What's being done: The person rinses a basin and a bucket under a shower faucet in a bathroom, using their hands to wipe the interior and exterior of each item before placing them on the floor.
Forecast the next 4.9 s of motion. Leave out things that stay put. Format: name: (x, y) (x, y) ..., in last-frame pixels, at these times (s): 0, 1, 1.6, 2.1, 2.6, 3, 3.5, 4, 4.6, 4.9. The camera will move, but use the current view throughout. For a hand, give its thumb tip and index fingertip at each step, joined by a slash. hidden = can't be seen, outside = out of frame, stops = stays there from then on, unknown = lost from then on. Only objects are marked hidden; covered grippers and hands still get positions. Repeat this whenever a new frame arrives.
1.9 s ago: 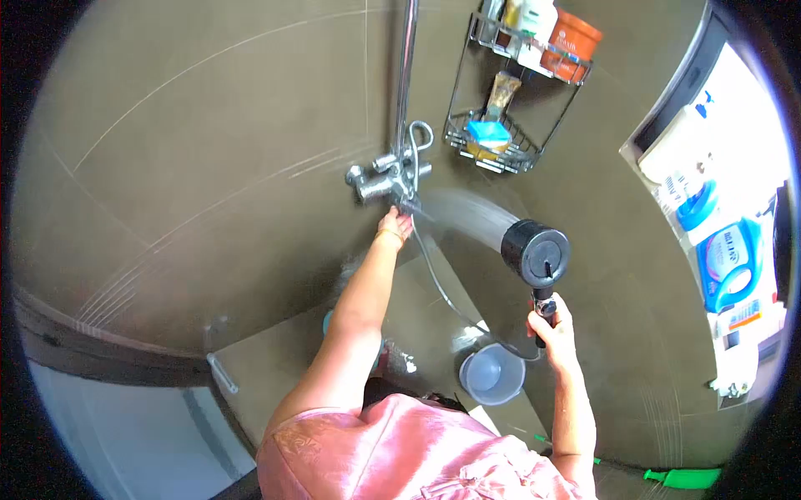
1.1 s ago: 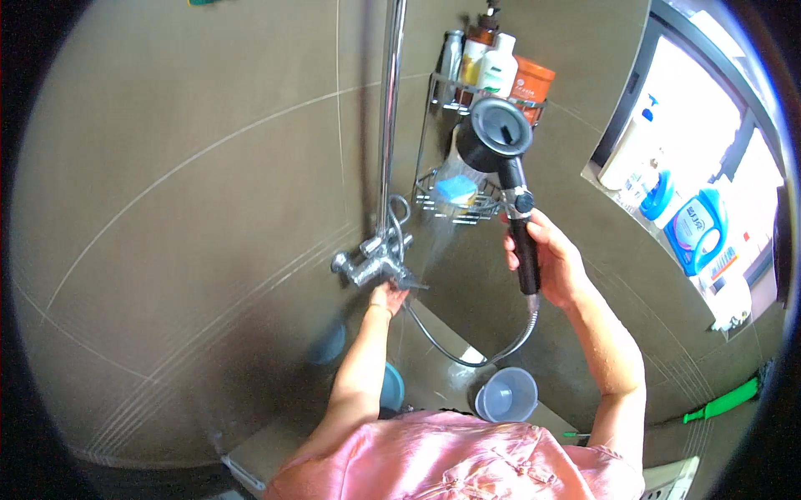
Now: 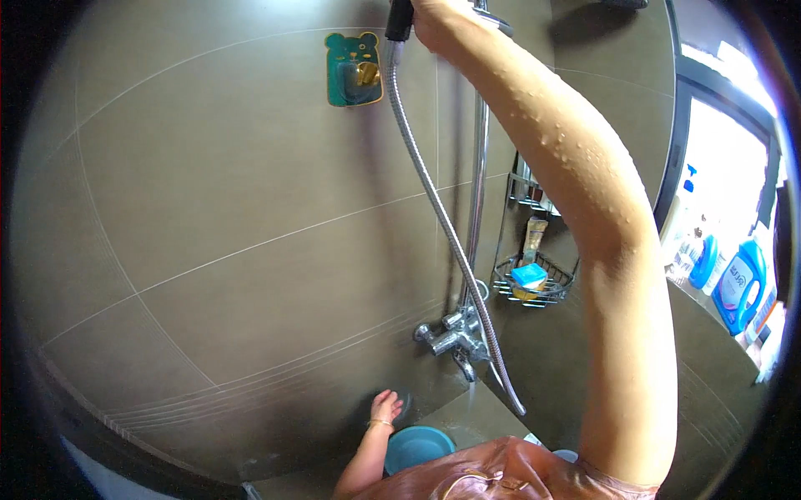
black handheld shower head: (400, 16) hidden hidden (334, 35) (334, 35) (334, 35) hidden hidden hidden hidden
flexible metal shower hose: (466, 269) (414, 342) (398, 358) (468, 383) (406, 367) (341, 368) (371, 369) (373, 399) (398, 416) (398, 416)
left hand: (395, 393)/(390, 390) (384, 337)/(395, 327) (405, 355)/(397, 343) (492, 393)/(498, 402) (408, 380)/(411, 374) (334, 374)/(330, 366) (388, 381)/(381, 378) (424, 435)/(404, 422) (435, 482)/(433, 489) (417, 477)/(420, 481)
right hand: outside (366, 15)/outside (500, 406)/(504, 397) (510, 393)/(490, 398) (490, 374)/(498, 363) (417, 366)/(443, 353) (451, 400)/(459, 387) (529, 464)/(527, 462) (508, 489)/(508, 484) (511, 491)/(510, 487)

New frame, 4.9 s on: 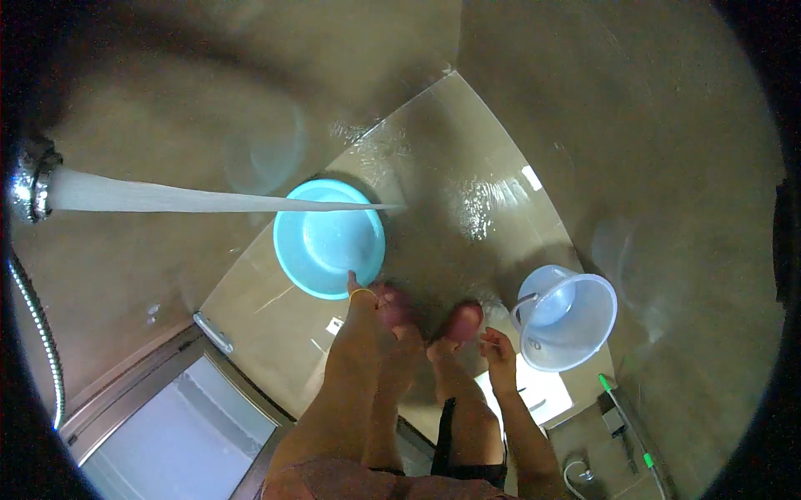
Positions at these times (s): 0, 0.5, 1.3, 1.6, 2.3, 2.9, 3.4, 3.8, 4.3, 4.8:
turquoise plastic basin: (329, 239) (371, 218) (357, 266) (343, 210) (284, 242) (293, 269) (261, 198) (280, 215) (284, 243) (286, 196)
left hand: (348, 270)/(359, 268) (369, 283)/(380, 285) (288, 200)/(322, 189) (296, 211)/(307, 199) (213, 266)/(240, 255) (201, 297)/(230, 280) (207, 268)/(242, 236) (214, 311)/(242, 279) (230, 335)/(255, 301) (247, 251)/(264, 241)
right hand: (488, 345)/(489, 331) (477, 345)/(482, 327) (308, 319)/(312, 279) (314, 299)/(311, 240) (260, 243)/(252, 186) (222, 221)/(220, 173) (287, 195)/(359, 159) (384, 144)/(407, 150) (382, 107)/(391, 110) (357, 203)/(391, 141)

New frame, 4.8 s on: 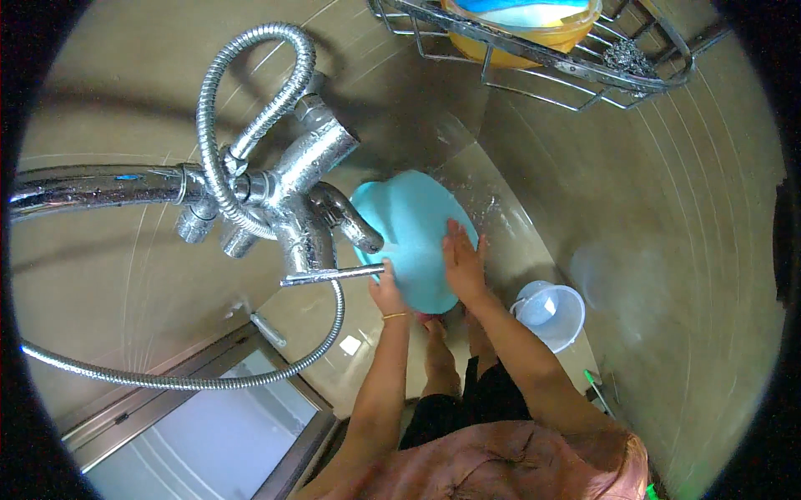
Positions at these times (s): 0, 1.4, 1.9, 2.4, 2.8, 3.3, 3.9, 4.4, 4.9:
turquoise plastic basin: (413, 241) (397, 258) (408, 270) (427, 262) (399, 253) (400, 265) (440, 282) (433, 257) (410, 248)
left hand: (385, 262)/(388, 258) (407, 293)/(399, 294) (442, 326)/(437, 300) (433, 269)/(426, 245) (404, 283)/(391, 260) (435, 320)/(433, 284) (381, 244)/(371, 232) (408, 316)/(413, 306) (393, 317)/(388, 311)
right hand: (439, 245)/(451, 219) (408, 271)/(405, 248) (423, 252)/(432, 217) (426, 242)/(417, 219) (382, 257)/(377, 236) (423, 241)/(430, 217) (495, 297)/(490, 263) (489, 236)/(485, 210) (411, 302)/(400, 285)

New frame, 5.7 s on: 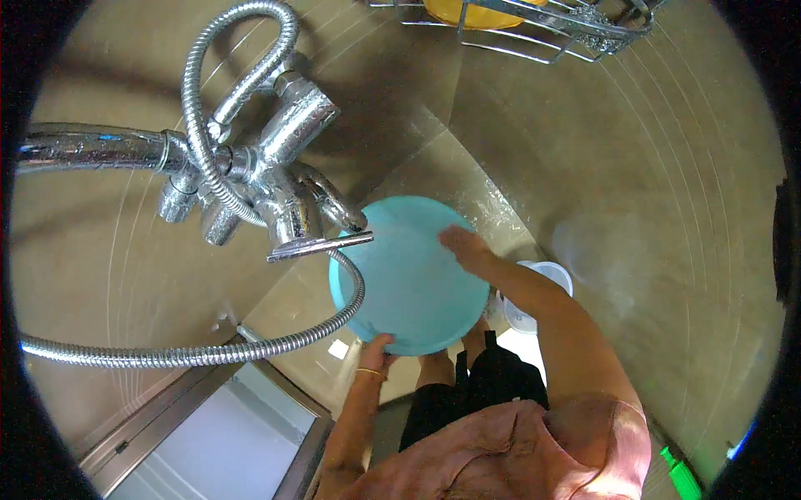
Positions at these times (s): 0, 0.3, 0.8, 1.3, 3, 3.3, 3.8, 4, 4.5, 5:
turquoise plastic basin: (409, 275) (427, 264) (411, 283) (403, 281) (410, 247) (362, 228) (436, 261) (460, 292) (502, 373) (460, 387)
left hand: (388, 336)/(385, 330) (414, 336)/(414, 328) (394, 348)/(391, 338) (385, 350)/(385, 337) (398, 302)/(388, 291) (340, 256)/(348, 259) (321, 307)/(325, 315) (346, 296)/(349, 302) (420, 318)/(434, 303) (426, 322)/(439, 300)
right hand: (449, 260)/(441, 243) (388, 246)/(385, 224) (428, 244)/(412, 231) (418, 234)/(398, 227) (433, 317)/(425, 301) (383, 240)/(380, 226) (487, 280)/(470, 269) (508, 336)/(492, 318) (497, 408)/(498, 398) (450, 389)/(454, 388)

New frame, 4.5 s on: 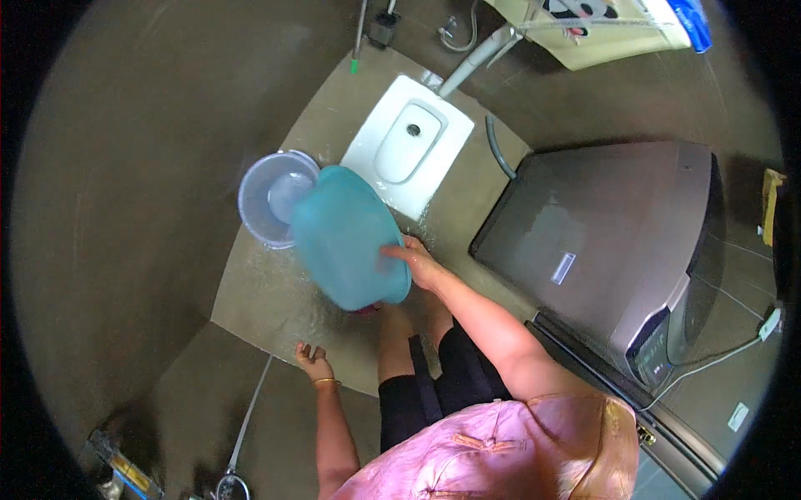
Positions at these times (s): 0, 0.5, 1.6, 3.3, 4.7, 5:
turquoise plastic basin: (349, 239) (426, 233) (426, 297) stops
translucent plastic bucket: (278, 199) (278, 199) (278, 199) (274, 350) (269, 384) (257, 375)
left hand: (318, 350)/(301, 342) (326, 336)/(306, 324) (305, 258)/(296, 236) (250, 410)/(256, 404) (261, 428)/(259, 418) (247, 437)/(240, 428)
right hand: (384, 252)/(375, 246) (414, 266)/(415, 258) (425, 330)/(436, 317) (274, 414)/(266, 410) (256, 430)/(245, 424) (271, 409)/(259, 411)

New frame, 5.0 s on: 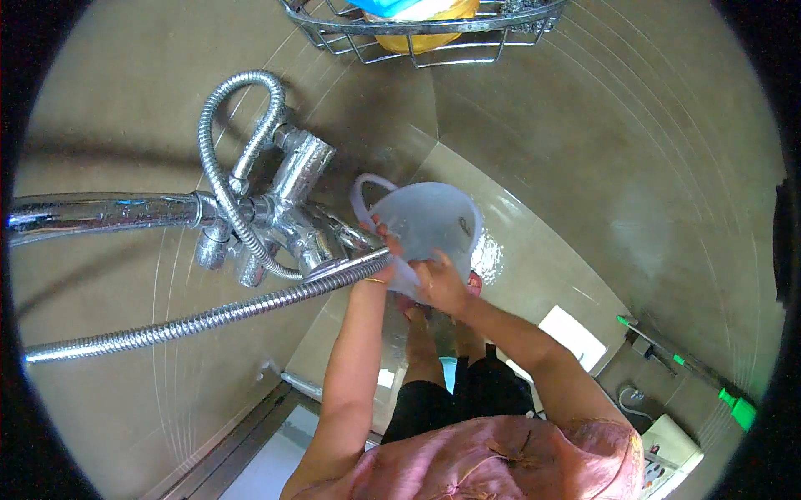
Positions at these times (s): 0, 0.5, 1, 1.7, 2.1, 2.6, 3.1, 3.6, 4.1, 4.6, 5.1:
translucent plastic bucket: (423, 234) (446, 267) (436, 253) (426, 237) (421, 230) (435, 235) (458, 255) (424, 248) (415, 239) (399, 230) (409, 235)
steel wool scrubber: (526, 11) (526, 11) (526, 11) (526, 11) (516, 4) (590, 50) (409, 202) (393, 218) (395, 227) (392, 232) (388, 238)
left hand: (365, 224)/(381, 217) (428, 245)/(422, 248) (419, 298)/(419, 268) (412, 277)/(414, 257) (401, 259)/(407, 245) (415, 270)/(412, 242) (436, 300)/(432, 263) (409, 292)/(398, 261) (399, 294)/(394, 270) (365, 260)/(375, 250) (373, 257)/(389, 241)
right hand: (421, 282)/(418, 265) (401, 307)/(396, 301) (415, 261)/(407, 245) (432, 255)/(424, 246) (517, 16)/outside (568, 81)/(578, 45) (412, 222)/(409, 209) (397, 243)/(397, 223) (409, 240)/(407, 221) (448, 224)/(456, 200) (410, 247)/(407, 222)

